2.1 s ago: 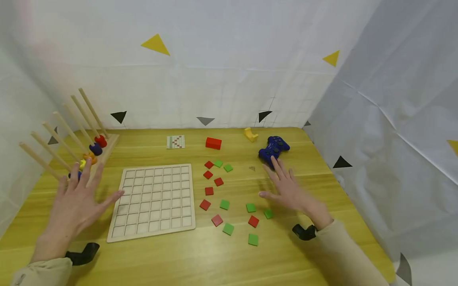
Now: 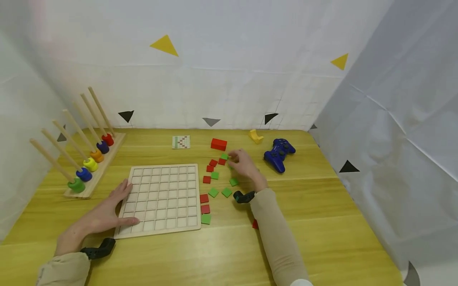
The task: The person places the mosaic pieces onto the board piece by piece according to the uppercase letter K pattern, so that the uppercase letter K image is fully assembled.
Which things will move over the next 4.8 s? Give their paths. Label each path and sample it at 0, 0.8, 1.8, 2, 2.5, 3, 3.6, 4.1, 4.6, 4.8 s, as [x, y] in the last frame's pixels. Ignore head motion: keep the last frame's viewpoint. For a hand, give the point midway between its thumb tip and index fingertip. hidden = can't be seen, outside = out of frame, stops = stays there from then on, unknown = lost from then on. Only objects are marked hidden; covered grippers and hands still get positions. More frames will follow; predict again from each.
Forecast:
green square tile: hidden [233, 167] [177, 167] [163, 168] [151, 171] stops
right hand: [232, 159] [237, 167] [181, 168] [168, 169] [156, 171] [156, 174] [156, 172] [157, 171] [179, 165] [191, 164]

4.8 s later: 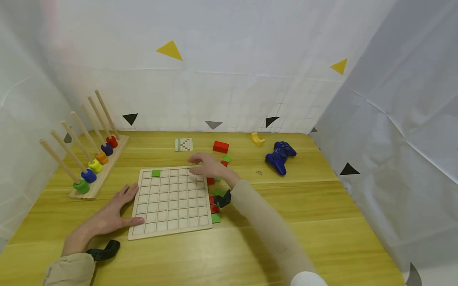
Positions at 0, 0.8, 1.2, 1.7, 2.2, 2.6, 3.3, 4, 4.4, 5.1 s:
green square tile: [226, 159] [226, 159] [227, 159] [228, 160] [228, 161] [229, 160] [216, 158] [173, 173] [159, 179] [155, 181]
right hand: [194, 166] [234, 160] [232, 160] [234, 161] [236, 161] [236, 161] [223, 159] [181, 173] [165, 179] [162, 181]

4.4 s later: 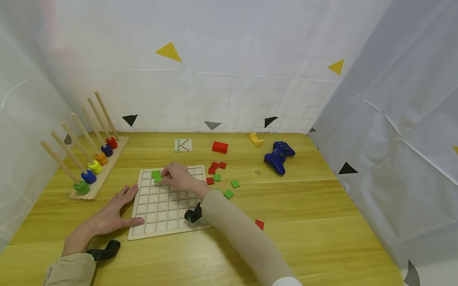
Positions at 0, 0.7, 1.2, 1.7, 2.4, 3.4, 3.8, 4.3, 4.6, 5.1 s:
right hand: [165, 179] [161, 181] [161, 182] [161, 182] [163, 181] [218, 176] [236, 177] [243, 181] [242, 183] [241, 185]

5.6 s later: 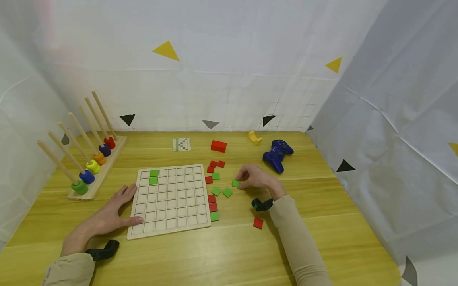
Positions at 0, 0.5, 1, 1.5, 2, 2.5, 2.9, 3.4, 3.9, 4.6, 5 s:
green square tile: [235, 184] [236, 184] [226, 178] [190, 178] [163, 186] [153, 189] stops
right hand: [242, 184] [242, 185] [232, 179] [197, 179] [169, 187] [160, 189] [159, 190] [158, 190] [159, 189] [182, 179] [209, 171]

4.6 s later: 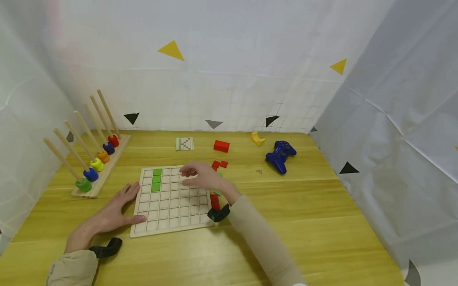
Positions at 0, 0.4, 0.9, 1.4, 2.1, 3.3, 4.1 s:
green square tile: [220, 175] [220, 175] [220, 175] [218, 176] [218, 177] [219, 174] [190, 176]
right hand: [185, 179] [212, 171] [225, 172] [224, 177] [224, 178] [224, 175] [196, 178]

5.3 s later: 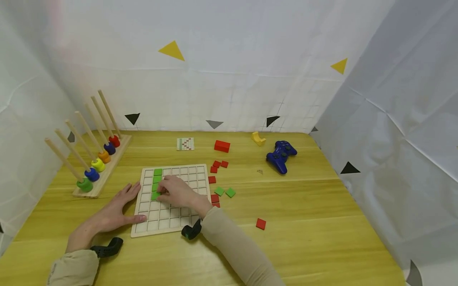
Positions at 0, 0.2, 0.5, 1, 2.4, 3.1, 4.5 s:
green square tile: [230, 192] [230, 192] [230, 192] [230, 192] [230, 192] [230, 192] [213, 185]
right hand: [162, 197] [162, 198] [161, 198] [161, 197] [235, 192] [234, 194] [219, 187]

